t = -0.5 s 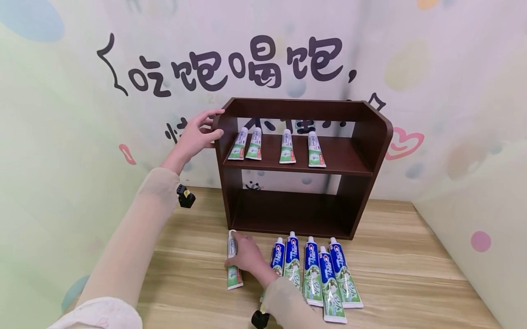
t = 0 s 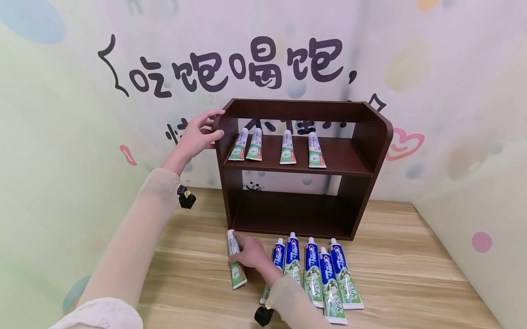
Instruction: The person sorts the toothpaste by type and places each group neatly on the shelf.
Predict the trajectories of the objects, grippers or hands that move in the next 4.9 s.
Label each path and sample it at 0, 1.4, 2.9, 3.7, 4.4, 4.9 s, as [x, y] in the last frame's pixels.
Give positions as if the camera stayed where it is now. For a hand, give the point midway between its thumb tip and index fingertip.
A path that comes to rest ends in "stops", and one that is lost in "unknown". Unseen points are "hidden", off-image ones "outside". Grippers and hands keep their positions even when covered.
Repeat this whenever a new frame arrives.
white and green toothpaste tube: [236, 260] [243, 240] [266, 220] [292, 197] [319, 170] [335, 147]
right hand: [231, 246] [241, 223] [268, 201] [295, 178] [323, 151] [339, 132]

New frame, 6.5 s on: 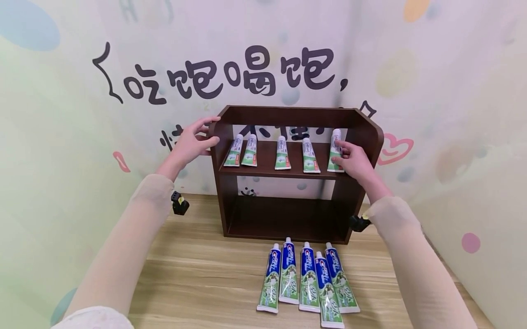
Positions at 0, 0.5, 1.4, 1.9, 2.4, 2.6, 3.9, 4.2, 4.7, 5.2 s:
right hand: [332, 149] [329, 154] [330, 161] [333, 163] [334, 162] [337, 164] [345, 230] [341, 243] [340, 259] [336, 268]

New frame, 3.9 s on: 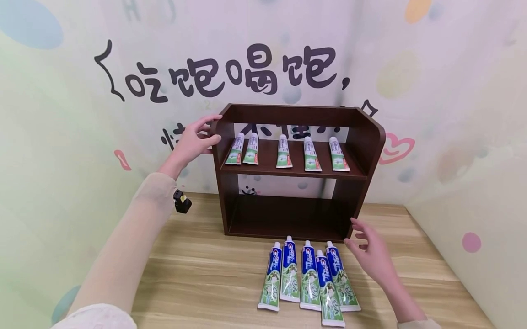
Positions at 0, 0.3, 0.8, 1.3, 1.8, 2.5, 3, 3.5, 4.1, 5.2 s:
blue and green toothpaste tube: [340, 276] [340, 276] [340, 276] [340, 277] [339, 277] [341, 277] [334, 260] [313, 238] [286, 216] [262, 204]
right hand: [347, 228] [342, 242] [341, 258] [337, 267] [334, 265] [337, 264] [330, 248] [313, 226] [288, 207] [263, 198]

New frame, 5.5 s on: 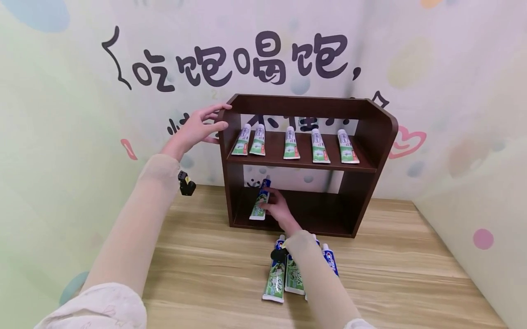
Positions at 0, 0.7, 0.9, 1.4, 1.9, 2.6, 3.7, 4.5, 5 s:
blue and green toothpaste tube: [262, 198] [249, 205] stops
left hand: [229, 115] [229, 115] [229, 115] [229, 115] [229, 115] [226, 125] [226, 130] [226, 141] [225, 142]
right hand: [261, 195] [249, 206] [247, 208] [246, 212] [247, 213] [247, 213] [254, 208] [274, 211] [284, 220]

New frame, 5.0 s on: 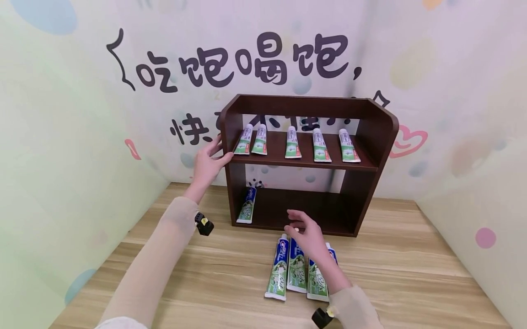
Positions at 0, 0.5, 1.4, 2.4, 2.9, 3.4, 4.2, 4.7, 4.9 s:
blue and green toothpaste tube: [336, 280] [336, 280] [336, 280] [336, 280] [335, 281] [336, 280] [331, 260] [312, 228] [305, 220]
right hand: [286, 219] [287, 231] [313, 241] [329, 259] [325, 265] [329, 263] [327, 241] [312, 213] [307, 205]

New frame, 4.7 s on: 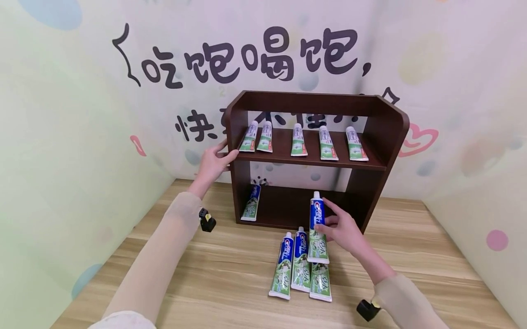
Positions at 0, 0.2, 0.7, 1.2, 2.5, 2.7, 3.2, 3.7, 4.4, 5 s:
blue and green toothpaste tube: [318, 228] [311, 219] [294, 203] [284, 194] [272, 201] stops
right hand: [318, 212] [313, 204] [295, 191] [287, 182] [272, 196] [272, 197] [271, 201] stops

